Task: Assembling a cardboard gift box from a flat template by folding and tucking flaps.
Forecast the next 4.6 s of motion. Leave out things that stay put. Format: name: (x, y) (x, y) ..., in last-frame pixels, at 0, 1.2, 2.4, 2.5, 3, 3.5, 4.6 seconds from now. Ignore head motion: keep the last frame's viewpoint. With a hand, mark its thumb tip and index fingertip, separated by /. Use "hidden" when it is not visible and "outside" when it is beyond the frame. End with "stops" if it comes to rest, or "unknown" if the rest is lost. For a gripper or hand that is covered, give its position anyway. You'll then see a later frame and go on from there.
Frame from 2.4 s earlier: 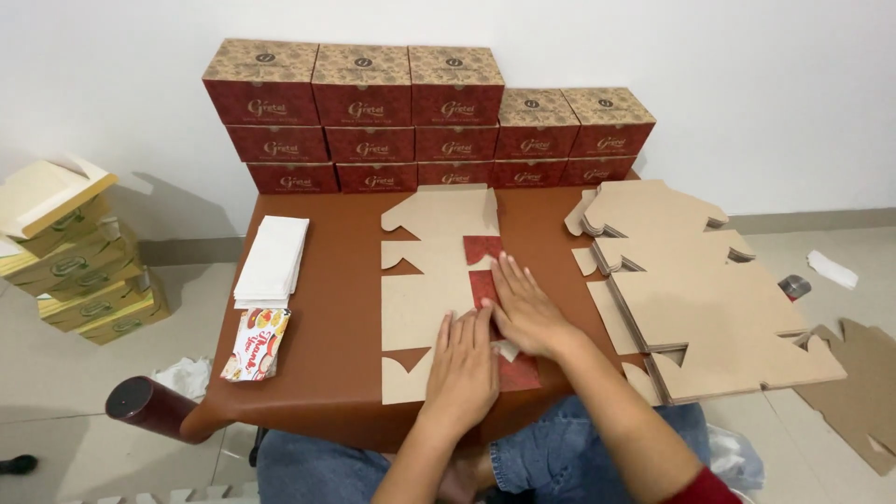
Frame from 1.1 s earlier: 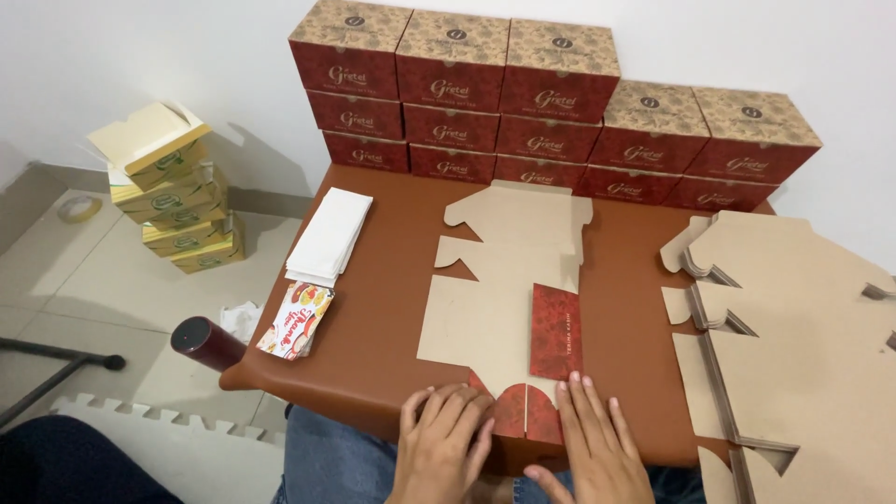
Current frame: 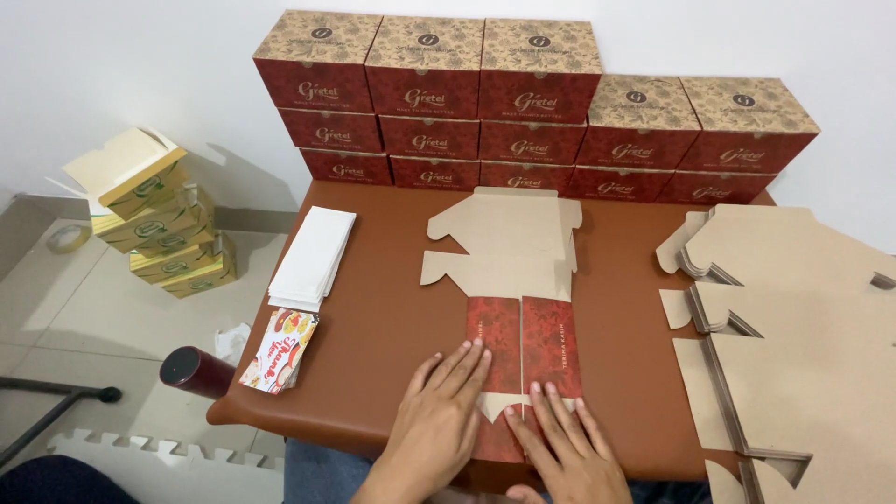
red and tan cardboard gift box: (515, 315) (517, 313) (532, 325) (531, 327) (518, 365) (515, 358) (495, 355)
left hand: (475, 406)/(484, 353) (466, 302)/(470, 268) (492, 240)/(496, 214) (482, 249)/(478, 218) (415, 343)/(392, 330) (567, 434)/(553, 428) (560, 433)/(557, 434)
right hand: (503, 486)/(512, 410) (476, 429)/(498, 359) (529, 469)/(518, 422) (568, 475)/(548, 432) (709, 460)/(707, 418) (670, 487)/(669, 472) (613, 467)/(608, 459)

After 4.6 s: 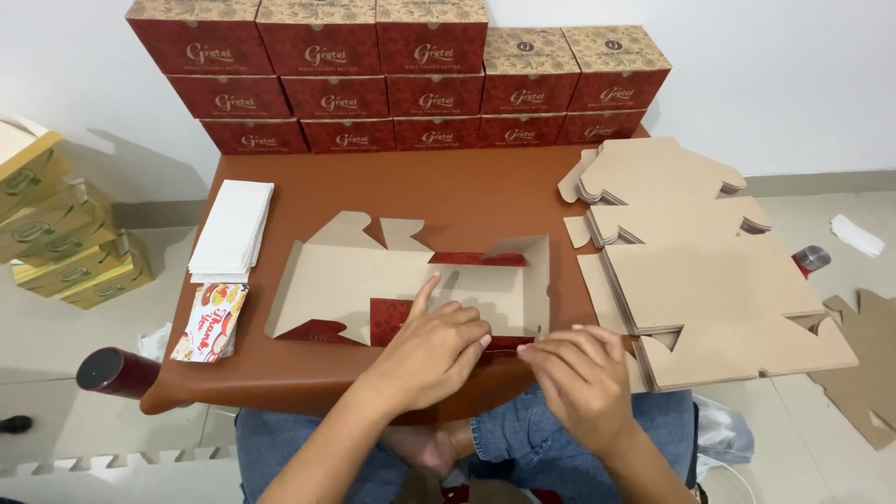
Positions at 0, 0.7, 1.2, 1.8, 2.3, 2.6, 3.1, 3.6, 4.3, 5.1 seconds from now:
red and tan cardboard gift box: (417, 284) (458, 275) (412, 282) (413, 285) (420, 273) (423, 272) (418, 271) (416, 282) (431, 298) (434, 280)
left hand: (481, 339)/(481, 344) (440, 354)/(458, 355) (456, 419)/(453, 389) (403, 380)/(401, 369) (426, 357)/(417, 344) (419, 355)/(416, 350) (423, 355)/(421, 346) (450, 383)/(446, 354) (377, 331)/(379, 329) (407, 346)/(427, 336)
right hand: (528, 359)/(522, 352) (592, 326)/(577, 310) (479, 411)/(458, 384) (450, 341)/(458, 334) (513, 302)/(476, 282) (521, 296)/(504, 290) (484, 321)/(467, 316) (503, 316)/(477, 309) (480, 380)/(480, 391) (429, 364)/(429, 364)

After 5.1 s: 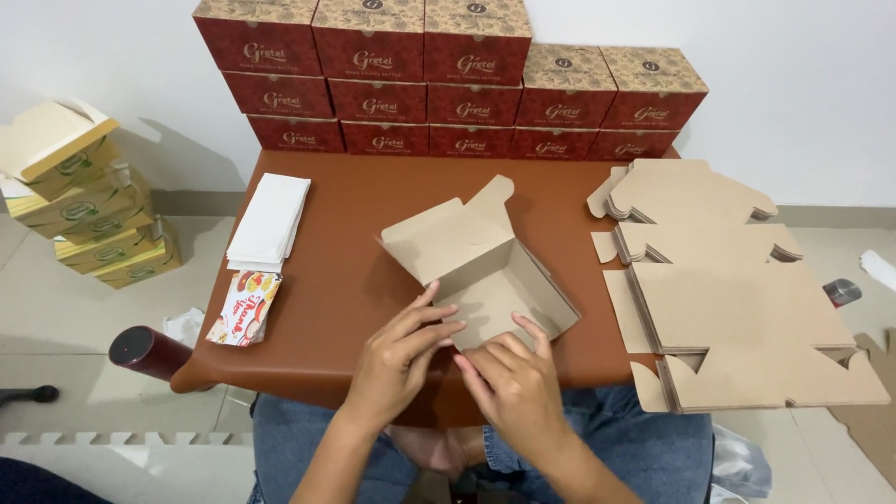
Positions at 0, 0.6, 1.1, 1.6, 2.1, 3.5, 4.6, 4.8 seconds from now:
red and tan cardboard gift box: (479, 277) (458, 268) (458, 257) stops
white paper napkin: (269, 218) (269, 218) (268, 215) (268, 214) (304, 283) (479, 286) (473, 271) (473, 271)
left hand: (442, 341)/(462, 333) (431, 343)/(430, 336) (271, 317)/(258, 296) (269, 317)/(261, 295) (279, 307)/(193, 252) (454, 260)/(447, 223) (442, 254)/(429, 253) (299, 315)/(216, 276)
right hand: (463, 360)/(463, 360) (510, 341)/(502, 317) (280, 250)/(260, 241) (275, 226)/(271, 222) (362, 301)/(360, 286) (502, 289)/(492, 241) (481, 228)/(482, 235) (363, 287)/(359, 279)

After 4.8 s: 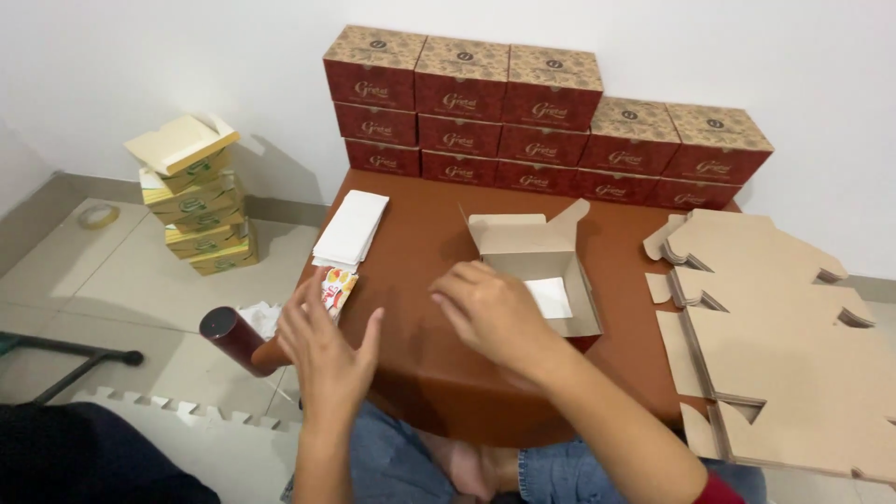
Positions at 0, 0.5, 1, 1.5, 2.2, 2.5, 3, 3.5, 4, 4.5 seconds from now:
red and tan cardboard gift box: (539, 276) (539, 276) (539, 276) (539, 276) (544, 288) (544, 281) (550, 303) stops
thank you card: (336, 291) (324, 299) (312, 301) (515, 297) (547, 325) (543, 326) (543, 326) (543, 326) (543, 326) hidden
left hand: (378, 316)/(320, 270) (331, 340)/(285, 301) (338, 333)/(279, 300) (484, 303)/(500, 300) (529, 317)/(525, 317) (514, 253)/(508, 242) (485, 267)/(487, 253) (490, 296)/(488, 263) (494, 305)/(498, 268) (483, 322)/(494, 293)
right hand: (441, 297)/(437, 291) (325, 334)/(325, 312) (328, 310)/(322, 301) (556, 307)/(544, 307) (571, 244)/(564, 238) (605, 206)/(603, 179) (624, 298)/(629, 270) (612, 315)/(622, 279) (607, 318)/(613, 275) (617, 330)/(605, 295)

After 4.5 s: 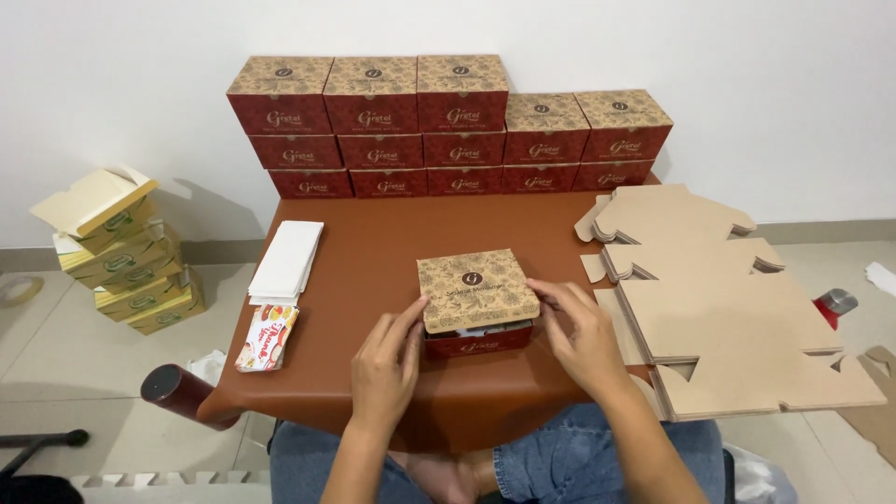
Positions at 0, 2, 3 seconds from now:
red and tan cardboard gift box: (476, 302) (479, 306) (580, 118)
left hand: (419, 328)/(424, 299) (431, 347)/(434, 327) (535, 149)/(539, 112)

